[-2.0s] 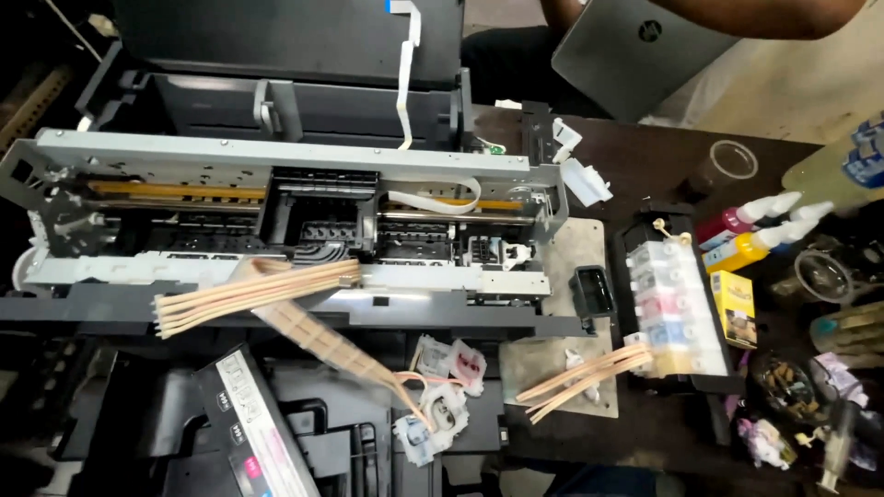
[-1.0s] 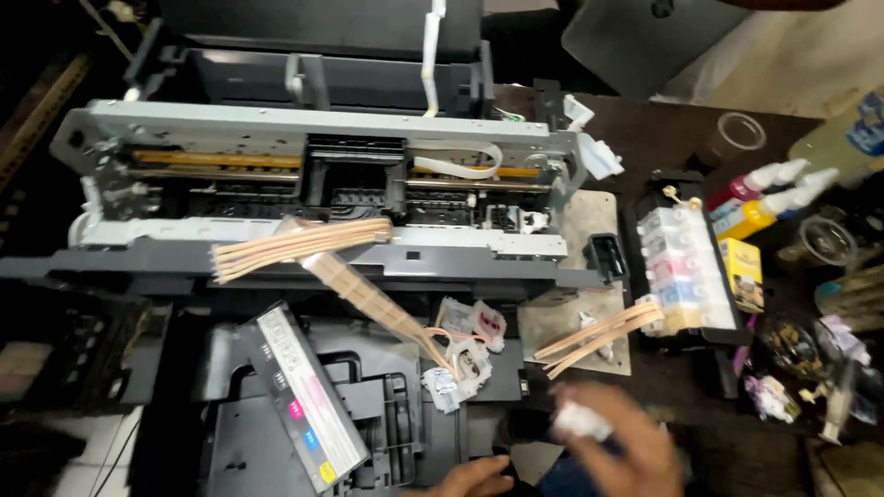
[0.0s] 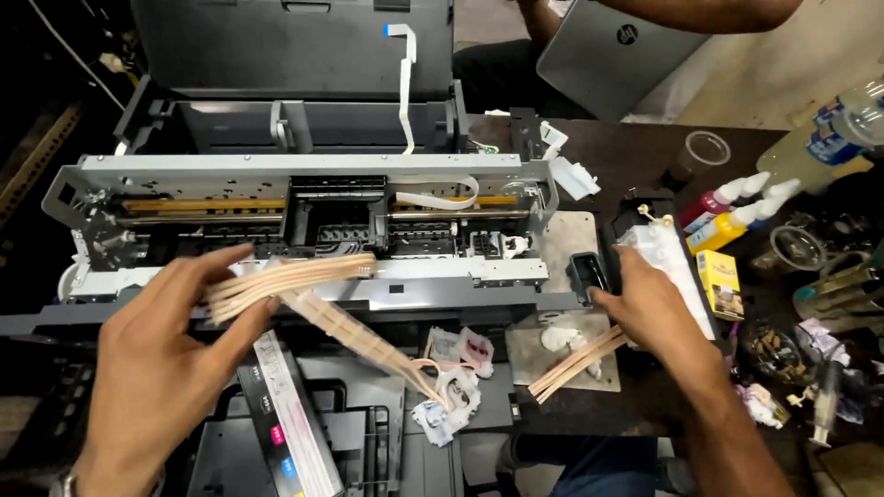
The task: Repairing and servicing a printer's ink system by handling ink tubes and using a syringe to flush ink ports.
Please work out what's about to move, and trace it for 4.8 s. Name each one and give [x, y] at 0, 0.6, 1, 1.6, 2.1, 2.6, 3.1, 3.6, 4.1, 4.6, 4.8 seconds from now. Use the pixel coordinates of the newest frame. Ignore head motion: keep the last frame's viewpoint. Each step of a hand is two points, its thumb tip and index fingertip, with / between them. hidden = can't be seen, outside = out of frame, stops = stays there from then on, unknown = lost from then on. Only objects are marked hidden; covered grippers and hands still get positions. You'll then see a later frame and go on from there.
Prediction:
peach ink tube bundle with white clip: [276, 280] [390, 219] [375, 221] [385, 185] [359, 199] [454, 232] [485, 239] [497, 241] [504, 230] [499, 228] [507, 243]
left hand: [275, 307]/[252, 251] [406, 239]/[388, 215] [394, 214]/[383, 193] [397, 198]/[390, 169] [351, 181]/[344, 150] [487, 226]/[481, 198] [495, 259]/[508, 216] [485, 262]/[513, 222] [511, 247]/[520, 209] [517, 243]/[518, 211] [520, 251]/[525, 224]
right hand: [592, 292]/[617, 247] [584, 296]/[610, 252] [594, 267]/[611, 222] [388, 265]/[386, 214] [357, 256]/[362, 223] [495, 260]/[481, 218] [524, 238]/[518, 207] [522, 230]/[515, 203] [574, 232]/[579, 206] [584, 298]/[611, 268] [580, 296]/[608, 270]

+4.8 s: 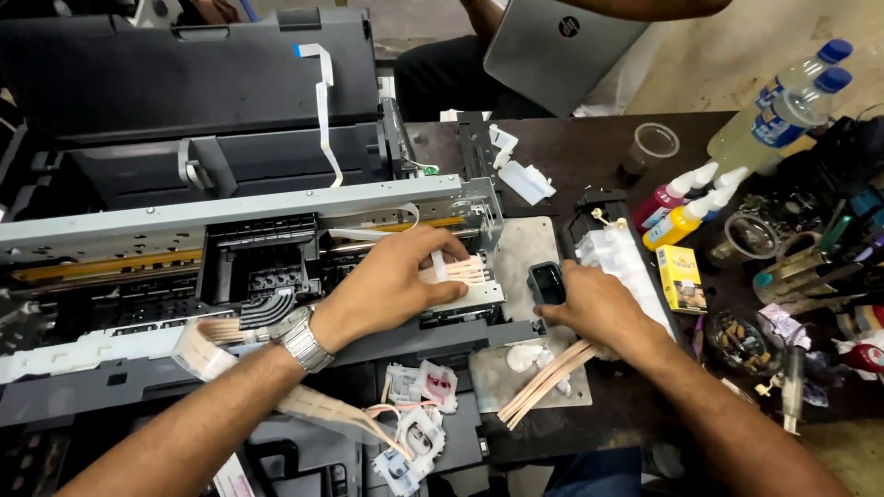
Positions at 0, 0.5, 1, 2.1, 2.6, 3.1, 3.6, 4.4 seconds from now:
peach ink tube bundle with white clip: [453, 272] [451, 268] [456, 267] [430, 266] [441, 274] [455, 285] [459, 287] [464, 284]
small black rectangular container: [547, 284] [547, 282] [565, 275] [476, 281] [474, 284] [477, 288] stops
left hand: [460, 288]/[464, 255] [459, 278]/[460, 251] [456, 266]/[462, 255] [430, 274]/[438, 239] [433, 281]/[440, 244] [445, 288]/[452, 260] [453, 289]/[449, 272] [456, 271]/[453, 256]
right hand: [538, 314]/[566, 281] [541, 319]/[565, 285] [570, 312]/[568, 256] [489, 310]/[464, 261] [485, 312]/[456, 259] [486, 312]/[456, 261] [485, 313]/[459, 265] [503, 305]/[467, 259]

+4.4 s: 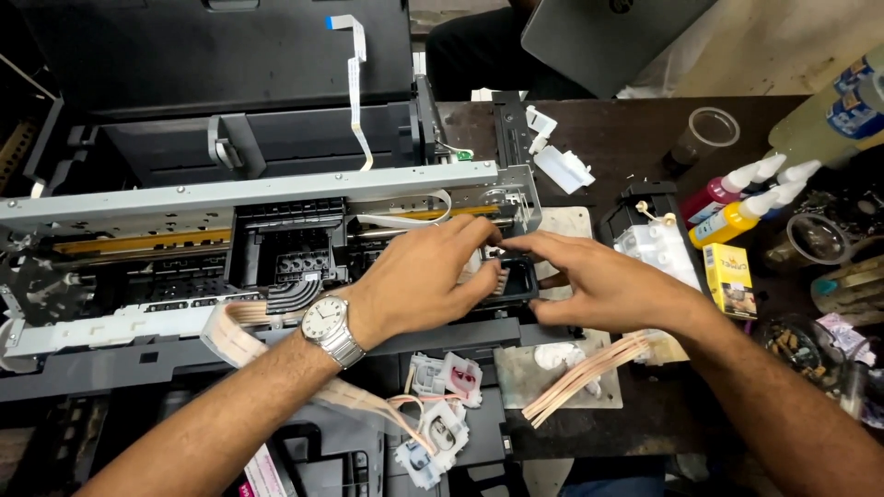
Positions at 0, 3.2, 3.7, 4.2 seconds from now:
peach ink tube bundle with white clip: [495, 276] [409, 277] stops
multicolour ink tank unit in black housing: [658, 255] [649, 264] [623, 262] [606, 265]
right hand: [539, 303]/[502, 252] [638, 357]/[700, 341] [620, 360]/[688, 339] [679, 323]/[684, 309]

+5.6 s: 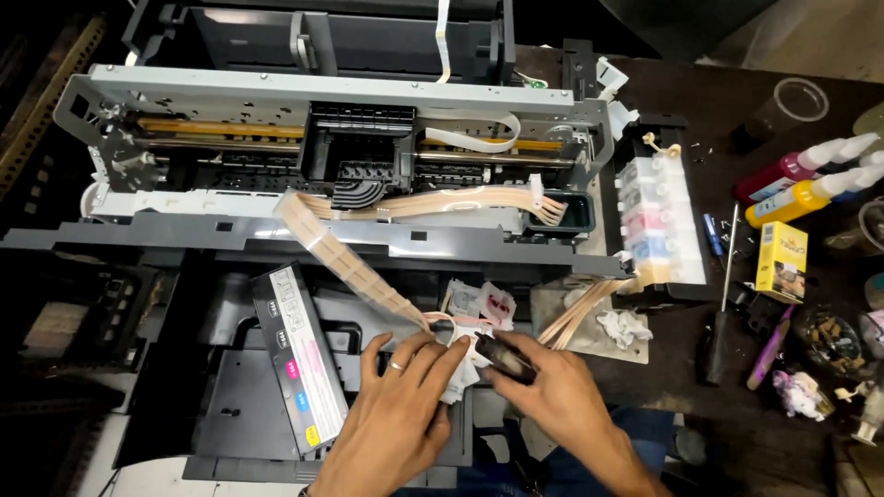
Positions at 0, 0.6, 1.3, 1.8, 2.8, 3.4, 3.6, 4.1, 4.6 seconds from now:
dark ink-stained syringe: [506, 359] [501, 344] [517, 375] [548, 387] [522, 366] [513, 368] [516, 379] [525, 363] [525, 364]
white ink damper with yellow-orange ink: [467, 351] [472, 347] [477, 349] [469, 338] [465, 317] [465, 321] stops
left hand: [439, 408]/[466, 343] [465, 404]/[454, 349] [470, 379]/[455, 345] [442, 354]/[446, 326] [450, 332]/[447, 311] [453, 344]/[447, 317] [447, 347]/[443, 318] [438, 352]/[436, 318] [437, 353]/[434, 320]
right hand: [488, 374]/[494, 336] [482, 378]/[501, 335] [470, 391]/[522, 350] [548, 402]/[539, 369] [523, 385]/[522, 344] [524, 387]/[514, 355] [517, 398]/[514, 356] [571, 393]/[581, 381] [565, 384]/[581, 391]

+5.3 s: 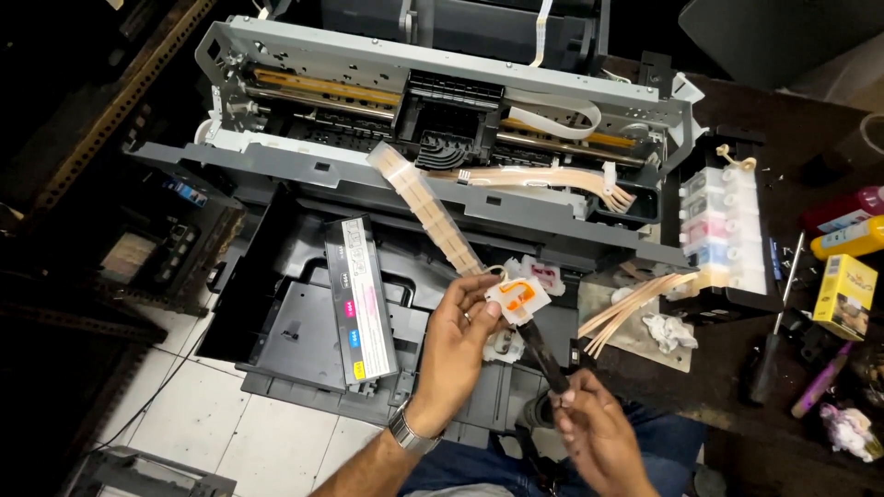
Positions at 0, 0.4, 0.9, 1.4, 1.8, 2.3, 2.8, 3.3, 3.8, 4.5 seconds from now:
right hand: [560, 392]/[575, 396] [544, 401]/[557, 403] [536, 394]/[544, 399] [534, 392]/[545, 402] [535, 392]/[546, 403] [538, 393]/[550, 404] [541, 390]/[553, 405] [545, 388]/[557, 406] [546, 390]/[560, 406] [539, 400]/[515, 392]

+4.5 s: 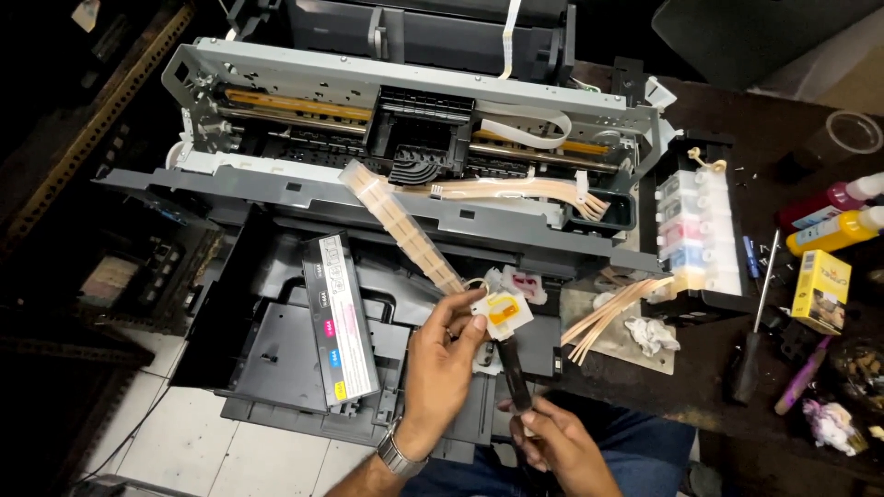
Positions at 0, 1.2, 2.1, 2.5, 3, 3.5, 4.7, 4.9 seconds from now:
dark ink-stained syringe: [514, 376] [517, 371] [530, 375] [535, 371] [536, 371] [541, 370] stops
right hand: [524, 411]/[500, 404] [535, 401]/[506, 390] [562, 402]/[545, 387] [577, 396]/[562, 388] [665, 320]/[663, 305] [563, 406]/[572, 374] [556, 402]/[573, 393] [560, 401]/[577, 393]

